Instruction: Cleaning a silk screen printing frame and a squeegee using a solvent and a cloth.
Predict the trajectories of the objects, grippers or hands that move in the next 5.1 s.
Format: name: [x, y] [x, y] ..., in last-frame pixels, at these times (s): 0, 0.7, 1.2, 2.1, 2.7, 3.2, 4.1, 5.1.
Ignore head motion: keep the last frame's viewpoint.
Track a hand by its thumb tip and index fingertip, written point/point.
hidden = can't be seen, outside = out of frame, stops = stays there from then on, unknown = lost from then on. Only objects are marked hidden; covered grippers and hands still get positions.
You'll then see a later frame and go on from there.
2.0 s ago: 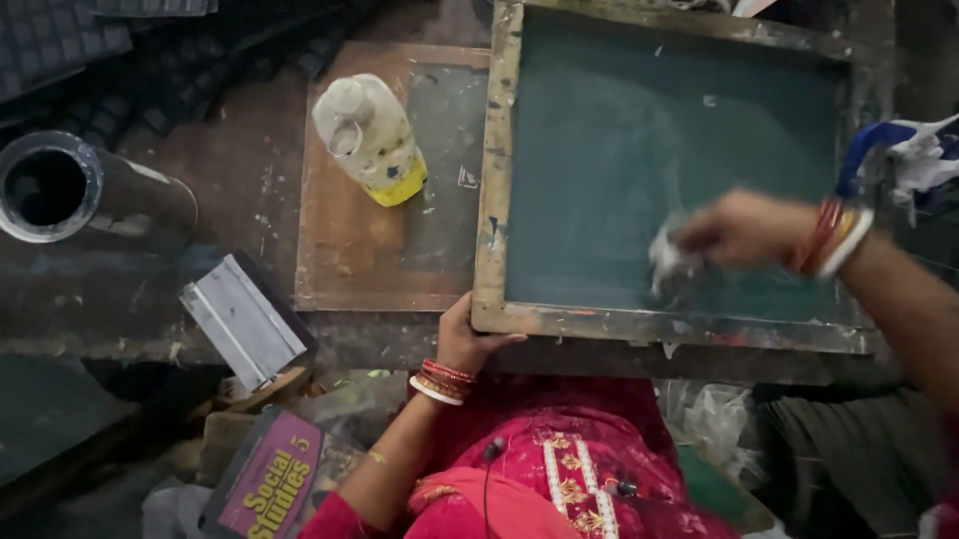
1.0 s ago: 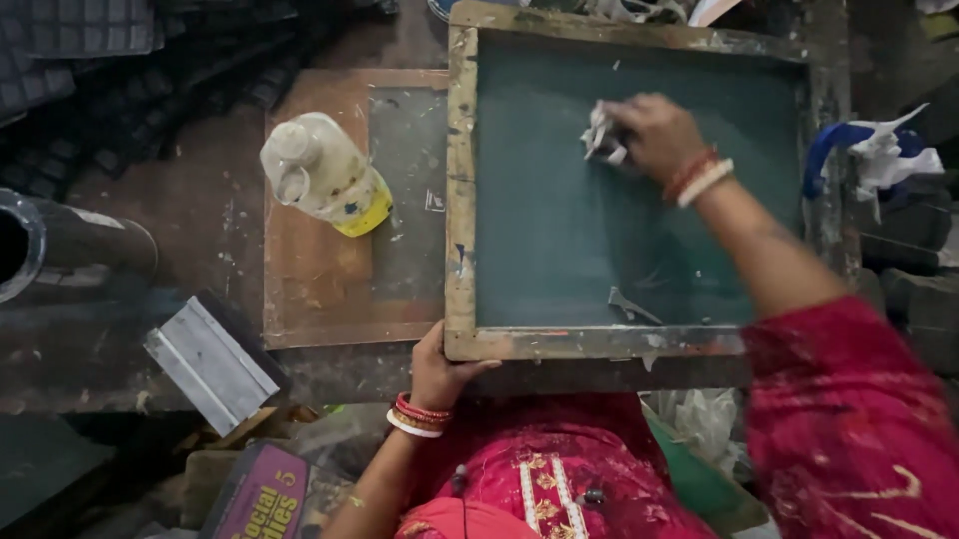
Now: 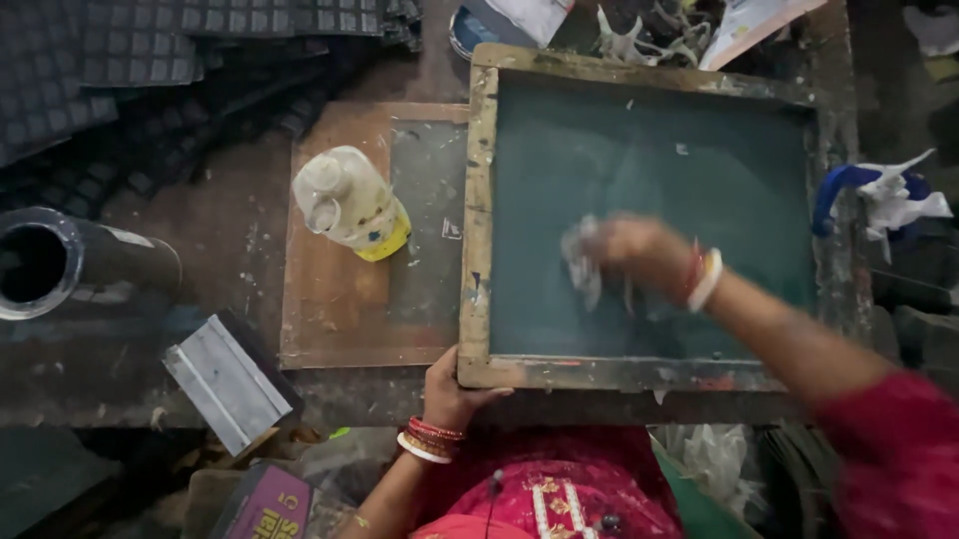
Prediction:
stained grey rag: [584, 255] [555, 155] [583, 132] [513, 322] [515, 274] [665, 332] [622, 178] [714, 333]
right hand: [607, 251]/[582, 248] [570, 180]/[546, 172] [588, 140]/[576, 132] [528, 313]/[512, 313] [539, 278]/[511, 275] [687, 323]/[664, 313] [639, 196]/[617, 193] [703, 349]/[706, 325]

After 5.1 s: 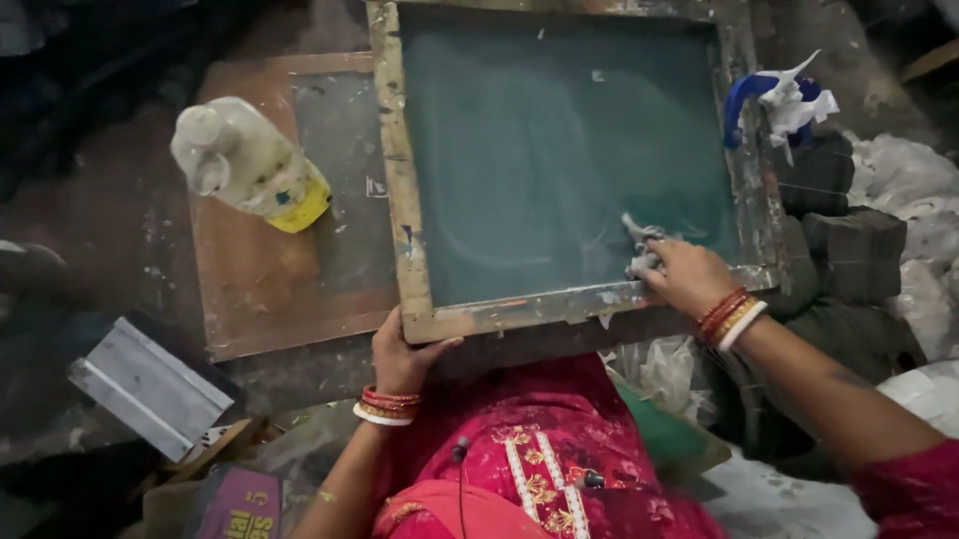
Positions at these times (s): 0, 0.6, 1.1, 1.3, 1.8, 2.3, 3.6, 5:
stained grey rag: [644, 252] [469, 239] [518, 203] [514, 221] [502, 227] [459, 163] [572, 247] [586, 211]
wooden silk screen frame with green mesh: [569, 159] [568, 158] [560, 158] [565, 158] [560, 157] [557, 157] [583, 160] [587, 145]
left hand: [457, 338]/[427, 304] [452, 340]/[423, 311] [448, 339]/[419, 305] [451, 341]/[421, 304] [451, 341]/[424, 309] [451, 339]/[423, 308] [426, 322]/[392, 310] outside
right hand: [636, 268]/[636, 245] [478, 248]/[471, 221] [539, 226]/[518, 195] [547, 232]/[508, 212] [528, 242]/[496, 224] [482, 182]/[452, 162] [586, 265]/[583, 243] [594, 234]/[595, 202]

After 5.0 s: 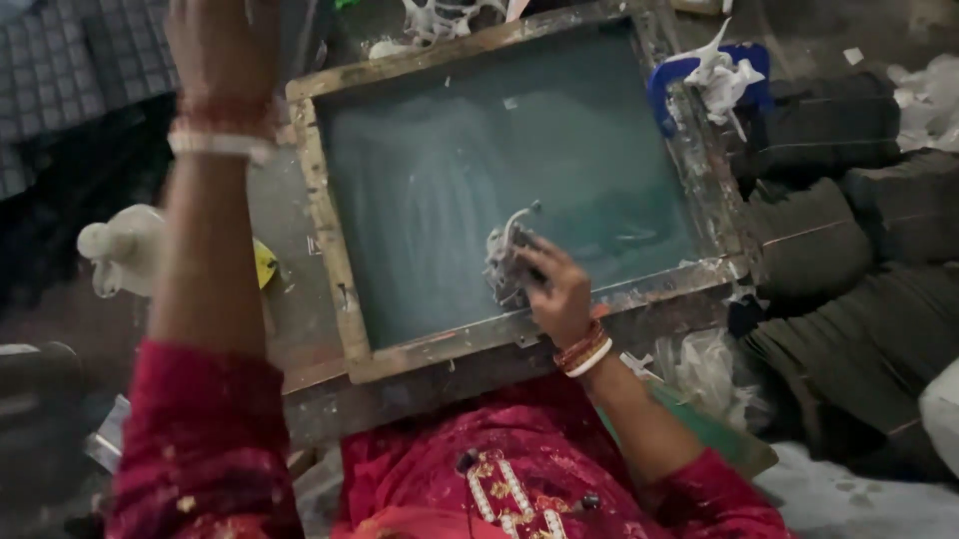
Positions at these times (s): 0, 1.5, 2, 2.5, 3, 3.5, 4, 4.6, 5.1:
stained grey rag: [511, 259] [409, 221] [437, 220] [461, 244] [368, 161] [379, 232] [411, 218] [419, 288] [381, 177]
metal squeegee with black blade: hidden [338, 217] [347, 206] [374, 219] [385, 245] [329, 224] [341, 233] [289, 224] [366, 262]
left hand: [251, 12]/outside [262, 200]/[286, 197] [266, 192]/[289, 189] [297, 198]/[306, 204] [321, 202]/[331, 197] [250, 204]/[279, 213] [267, 216]/[284, 210] [209, 220]/[222, 203] [348, 248]/[332, 240]
right hand: [525, 278]/[515, 250] [411, 222]/[403, 215] [442, 223]/[432, 217] [475, 244]/[474, 216] [365, 174]/[364, 149] [397, 267]/[383, 248] [425, 214]/[411, 202] [434, 285]/[426, 271] [405, 226]/[370, 202]

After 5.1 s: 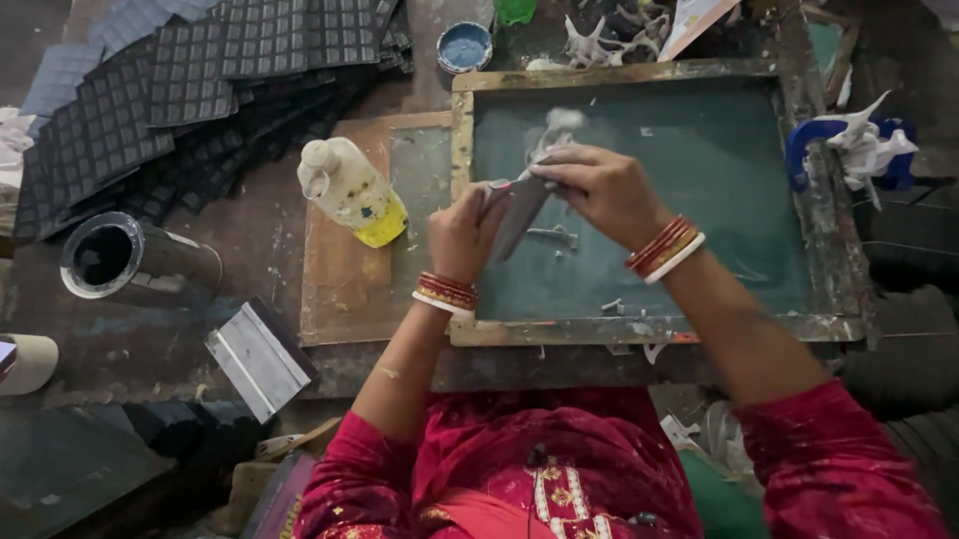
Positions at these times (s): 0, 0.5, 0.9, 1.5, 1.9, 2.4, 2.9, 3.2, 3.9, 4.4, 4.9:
stained grey rag: [556, 142] [593, 173] [610, 134] [550, 201] [548, 133] [585, 168] [563, 235] [560, 232] [548, 124] [595, 209] outside
metal squeegee with black blade: [514, 214] [506, 229] [504, 246] [486, 184] [517, 199] [510, 178] [498, 159] [475, 141] [503, 174] [488, 146] [478, 235]
left hand: [504, 198]/[493, 189] [489, 185]/[481, 179] [493, 195]/[483, 195] [459, 142]/[463, 151] [482, 150]/[484, 147] [464, 134]/[469, 138] [458, 113]/[463, 113] [421, 99]/[427, 108] [463, 124]/[467, 122] [434, 109]/[443, 120] [433, 203]/[441, 207]
right hand: [560, 189]/[542, 160] [598, 159]/[588, 142] [629, 111]/[622, 95] [542, 223]/[532, 200] [548, 154]/[541, 139] [592, 145]/[587, 138] [557, 200]/[551, 204] [560, 206]/[563, 204] [540, 110]/[539, 91] [594, 189]/[594, 178] outside

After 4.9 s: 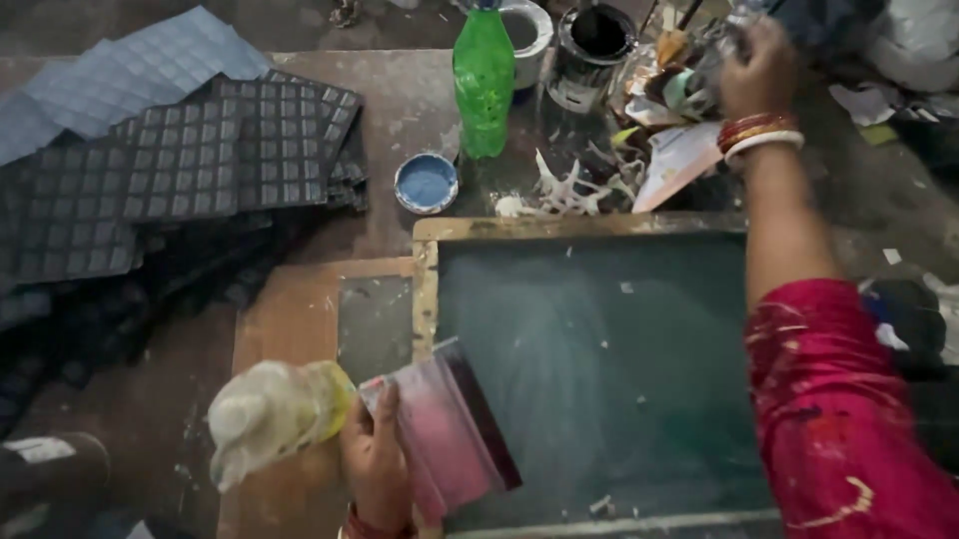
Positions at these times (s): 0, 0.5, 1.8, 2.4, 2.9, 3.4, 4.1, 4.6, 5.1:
metal squeegee with black blade: [445, 430] [438, 426] [499, 434] [429, 444] [518, 532] [510, 508] [534, 503] [513, 522] [476, 427]
white cloth scrap: hidden hidden [506, 362] [595, 485] [556, 405] [563, 390] [588, 409] [642, 335] [558, 476]
left hand: [387, 392]/[398, 389] [387, 388]/[398, 387] [434, 378]/[442, 363] [350, 417]/[366, 403] [472, 467]/[477, 449] [496, 492]/[475, 484] [516, 527]/[488, 523] [476, 466]/[477, 456] [405, 396]/[415, 385]
right hand: [721, 57]/[734, 25] [665, 105]/[675, 83] [519, 352]/[491, 330] [606, 468]/[586, 452] [560, 421]/[544, 391] [590, 380]/[577, 369] [584, 407]/[599, 371] [661, 321]/[636, 315] [552, 454]/[551, 453]

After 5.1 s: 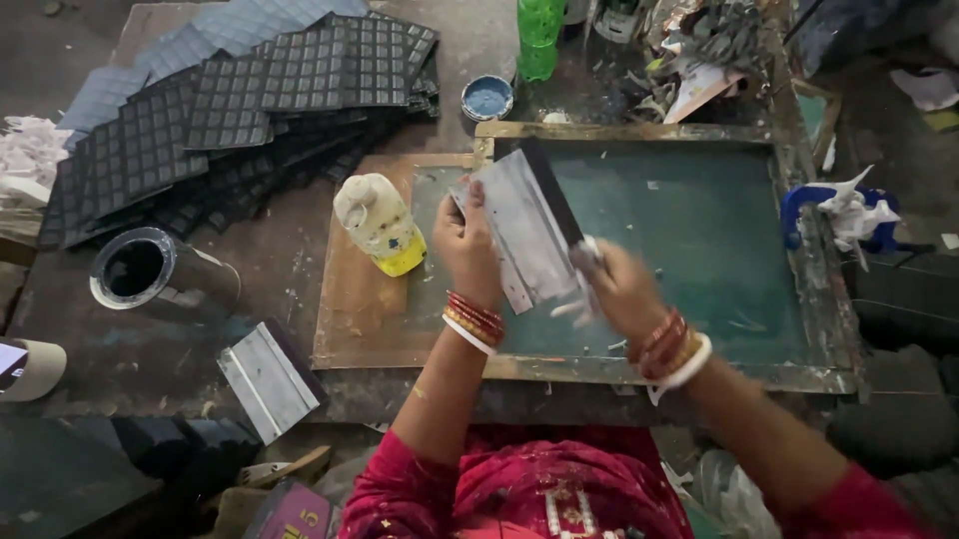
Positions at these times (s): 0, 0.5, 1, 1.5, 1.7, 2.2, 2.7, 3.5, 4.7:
metal squeegee with black blade: [523, 225] [546, 244] [500, 222] [547, 257] [525, 249] [527, 241] [506, 229] [560, 261] [563, 275]
white cloth scrap: [581, 280] [586, 184] [565, 326] [543, 208] [549, 228] [605, 320] [589, 307] [596, 247] [581, 254]
left hand: [475, 189]/[481, 192] [511, 197]/[508, 194] [450, 195]/[460, 201] [505, 213]/[506, 211] [494, 215]/[502, 217] [471, 216]/[483, 220] [451, 208]/[468, 213] [526, 245]/[549, 242] [536, 260]/[578, 276]
right hand: [577, 254]/[577, 271] [604, 191]/[598, 156] [583, 303]/[576, 294] [558, 210]/[556, 204] [543, 258]/[542, 233] [614, 326]/[602, 315] [592, 309]/[585, 301] [593, 241]/[604, 239] [591, 254]/[584, 237]

